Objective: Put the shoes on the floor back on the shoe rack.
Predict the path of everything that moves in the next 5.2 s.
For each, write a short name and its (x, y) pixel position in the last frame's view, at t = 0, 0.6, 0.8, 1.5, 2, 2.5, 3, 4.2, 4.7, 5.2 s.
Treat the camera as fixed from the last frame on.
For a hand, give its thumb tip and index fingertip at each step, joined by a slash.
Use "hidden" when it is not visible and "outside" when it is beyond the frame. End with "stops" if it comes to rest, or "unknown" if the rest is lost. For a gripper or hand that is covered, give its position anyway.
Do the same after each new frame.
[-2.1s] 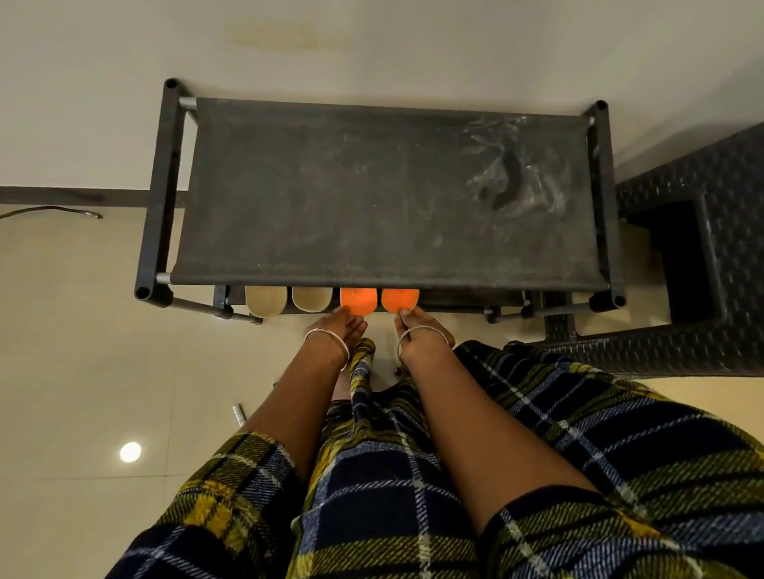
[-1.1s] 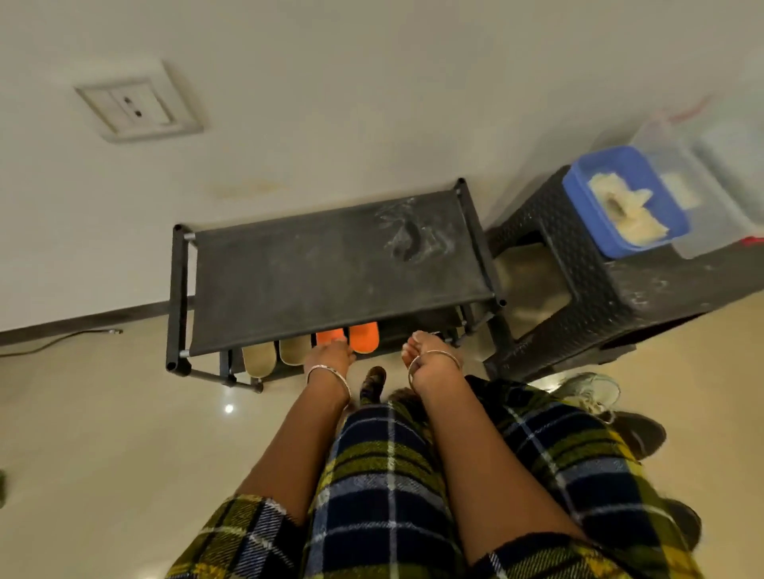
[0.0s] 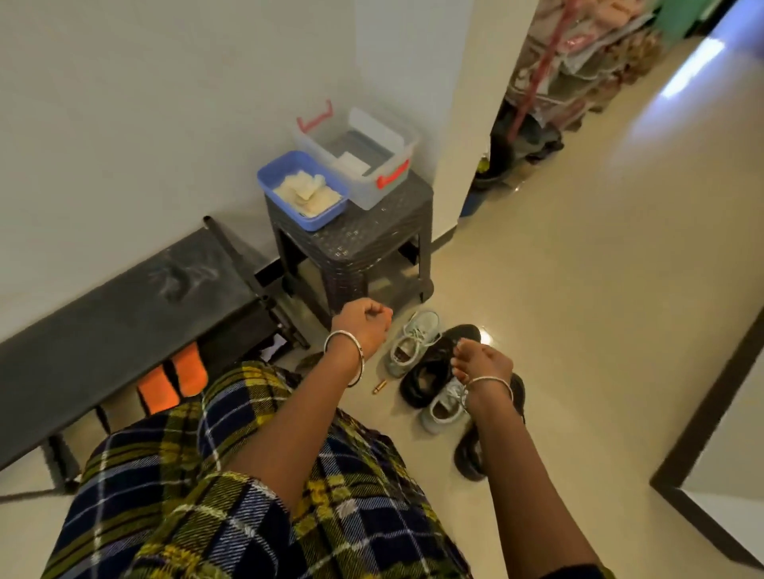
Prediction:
black sneaker: (434, 364) (434, 364) (434, 364) (444, 353) (447, 347) (475, 308) (479, 350) (472, 349) (440, 308) (320, 252)
black sneaker: (477, 444) (477, 444) (477, 444) (477, 444) (477, 444) (477, 444) (490, 396) (495, 381) (484, 342) (386, 291)
pale mint sneaker: (445, 406) (445, 406) (445, 406) (459, 389) (461, 392) (449, 376) (437, 360) stops
left hand: (387, 315)/(392, 318) (416, 346)/(413, 349) (418, 361)/(417, 361) (417, 394)/(426, 378) (424, 371)/(433, 365) (436, 348)/(438, 336) (450, 386)/(459, 373) (453, 365)/(461, 361) (425, 339)/(424, 323) (300, 325)/(294, 292)
right hand: (461, 349)/(456, 346) (448, 399)/(442, 399) (440, 414)/(436, 414) (424, 414)/(438, 414) (435, 417)/(437, 419) (422, 388)/(419, 391) (463, 438)/(462, 432) (477, 411)/(483, 421) (476, 375)/(487, 375) (376, 338)/(397, 332)

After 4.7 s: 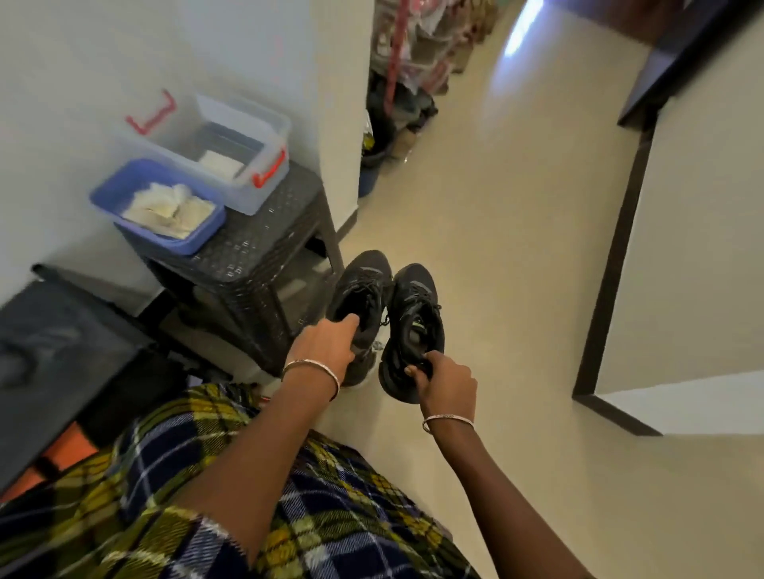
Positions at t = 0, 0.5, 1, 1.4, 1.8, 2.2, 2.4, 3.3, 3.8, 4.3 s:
black sneaker: (359, 304) (191, 289) outside outside outside outside outside outside stops
black sneaker: (412, 328) (310, 291) outside (6, 330) (27, 327) (34, 334) (31, 337) (52, 342) stops
left hand: (352, 343)/(347, 326) (185, 394)/(163, 355) outside outside outside outside outside (309, 338)/(308, 332) (323, 348)/(324, 340) (320, 356)/(324, 355)
right hand: (412, 363)/(422, 359) (291, 375)/(314, 359) outside/(5, 378) (25, 386)/(30, 366) (44, 397)/(64, 375) (53, 395)/(73, 366) (55, 399)/(56, 363) (355, 353)/(355, 353) (345, 375)/(354, 369) (344, 375)/(351, 373)

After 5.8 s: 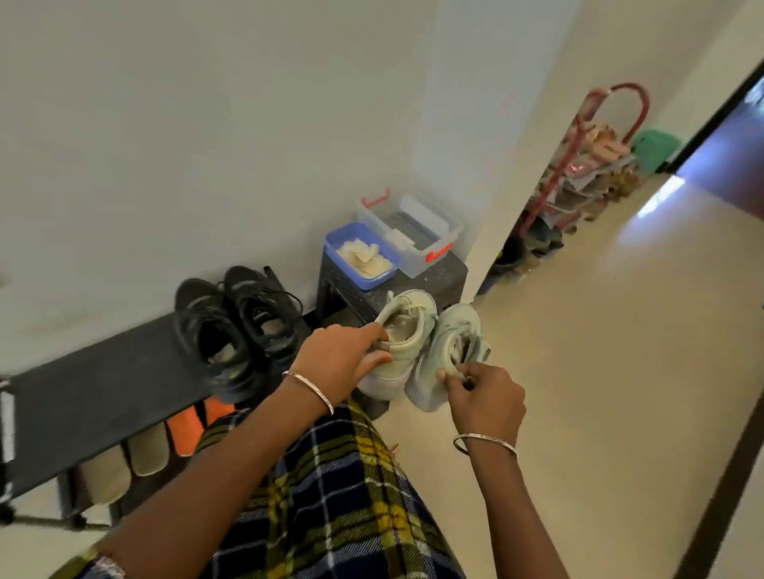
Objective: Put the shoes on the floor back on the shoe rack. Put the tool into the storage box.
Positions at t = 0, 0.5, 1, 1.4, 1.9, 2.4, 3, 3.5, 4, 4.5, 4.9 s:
pale mint sneaker: (399, 341) (195, 344) (63, 378) (86, 380) (104, 384) (93, 385) stops
pale mint sneaker: (446, 355) (266, 330) (122, 348) (130, 352) (143, 351) stops
left hand: (393, 349)/(385, 333) (147, 393)/(143, 377) (21, 420)/(15, 417) (67, 408)/(60, 411) (97, 416)/(90, 416) (66, 432)/(37, 412) (45, 464)/(28, 439) outside outside outside outside
right hand: (446, 368)/(455, 366) (247, 358)/(266, 344) (109, 374)/(123, 372) (119, 376)/(130, 371) (151, 378)/(153, 376) (144, 373)/(145, 371) (128, 398)/(129, 403) (81, 440)/(86, 448) (103, 512)/(101, 517) (138, 564)/(138, 567) (168, 571)/outside

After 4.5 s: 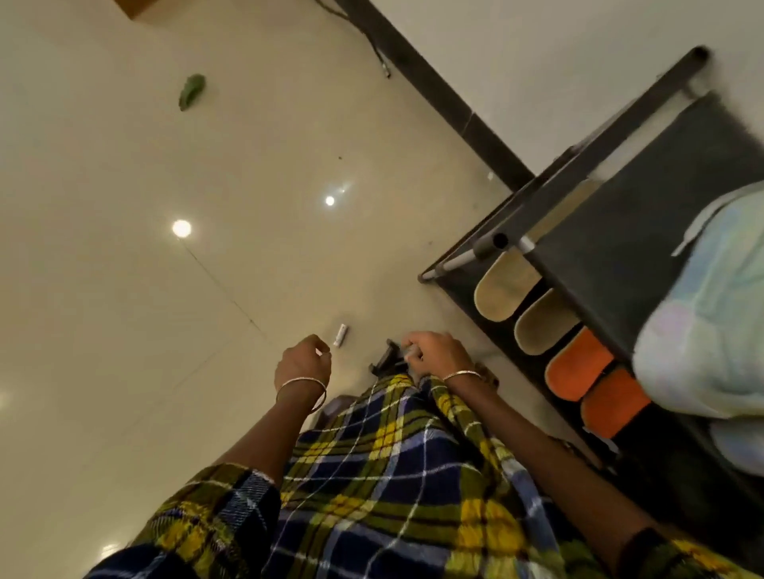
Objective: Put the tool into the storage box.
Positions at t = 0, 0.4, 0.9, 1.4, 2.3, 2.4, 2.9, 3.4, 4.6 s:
black phone clamp tool: (388, 359) (384, 364) (389, 361) (404, 355) (415, 300) (470, 293) hidden hidden outside
white battery: (340, 335) (343, 330) (342, 331) (345, 333) (351, 348) (362, 354) hidden hidden hidden
left hand: (325, 352)/(329, 353) (339, 340)/(344, 340) (342, 347)/(345, 342) (340, 338)/(332, 331) (359, 369)/(349, 365) (374, 382)/(357, 373) unknown
right hand: (409, 357)/(403, 348) (398, 367)/(383, 339) (404, 358)/(399, 348) (419, 348)/(420, 347) (423, 323)/(449, 338) (488, 336)/(506, 346) unknown

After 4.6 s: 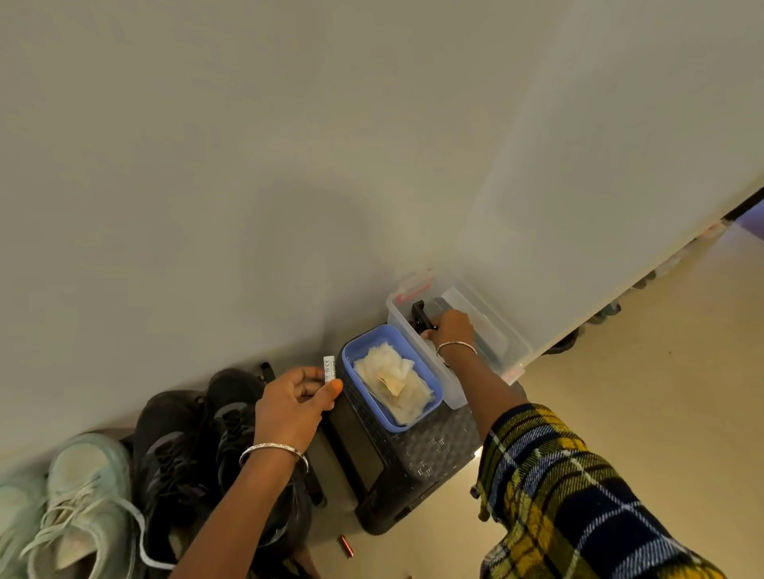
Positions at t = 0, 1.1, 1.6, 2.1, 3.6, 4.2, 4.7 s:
white battery: (330, 369) (424, 389) (434, 335) (436, 334) hidden hidden hidden
left hand: (339, 382)/(329, 375) (430, 403)/(419, 384) (395, 400)/(394, 393) (359, 415)/(361, 407) (355, 544)/(356, 542) (352, 534)/(350, 536) (344, 558)/(350, 547)
right hand: (426, 334)/(436, 334) (432, 383)/(428, 375) (434, 353)/(434, 349) (444, 351)/(432, 352) outside outside outside

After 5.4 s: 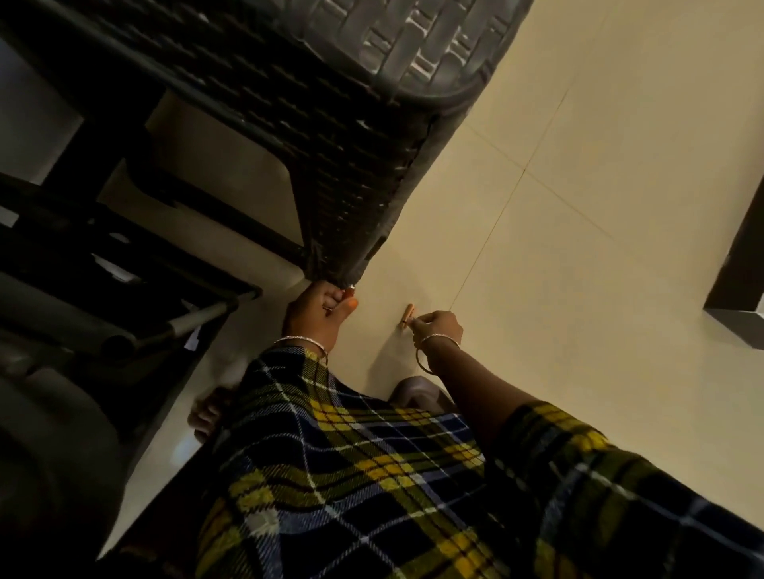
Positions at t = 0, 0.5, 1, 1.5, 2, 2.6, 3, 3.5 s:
red battery: (349, 291) (379, 305) (522, 227) hidden hidden hidden hidden hidden
copper battery: (407, 316) (443, 290) (532, 224) hidden hidden hidden hidden hidden
left hand: (353, 301)/(341, 302) (387, 311)/(373, 315) (535, 232)/(494, 252) unknown
right hand: (405, 320)/(411, 325) (399, 310)/(409, 316) (531, 236)/(528, 235) unknown

